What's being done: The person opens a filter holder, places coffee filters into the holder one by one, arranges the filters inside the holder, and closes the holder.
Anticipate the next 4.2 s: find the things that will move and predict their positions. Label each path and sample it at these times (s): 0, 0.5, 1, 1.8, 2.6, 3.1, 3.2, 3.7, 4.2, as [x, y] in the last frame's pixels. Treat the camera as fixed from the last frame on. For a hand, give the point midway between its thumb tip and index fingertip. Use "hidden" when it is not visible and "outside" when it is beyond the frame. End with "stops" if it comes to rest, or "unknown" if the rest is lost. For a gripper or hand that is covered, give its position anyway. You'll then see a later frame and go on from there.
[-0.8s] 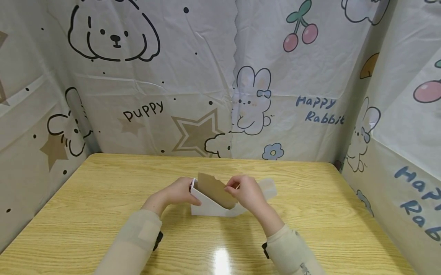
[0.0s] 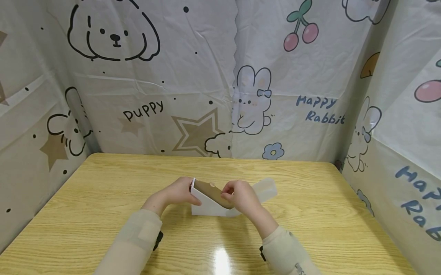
translucent hinged lid of the white filter holder: [263, 192] [263, 192] [254, 196] [244, 191] [224, 189] [219, 190] [219, 190] [214, 191] hidden
right hand: [217, 194] [218, 194] [254, 187] [243, 184] [218, 186] [214, 187] [214, 187] [210, 188] unknown

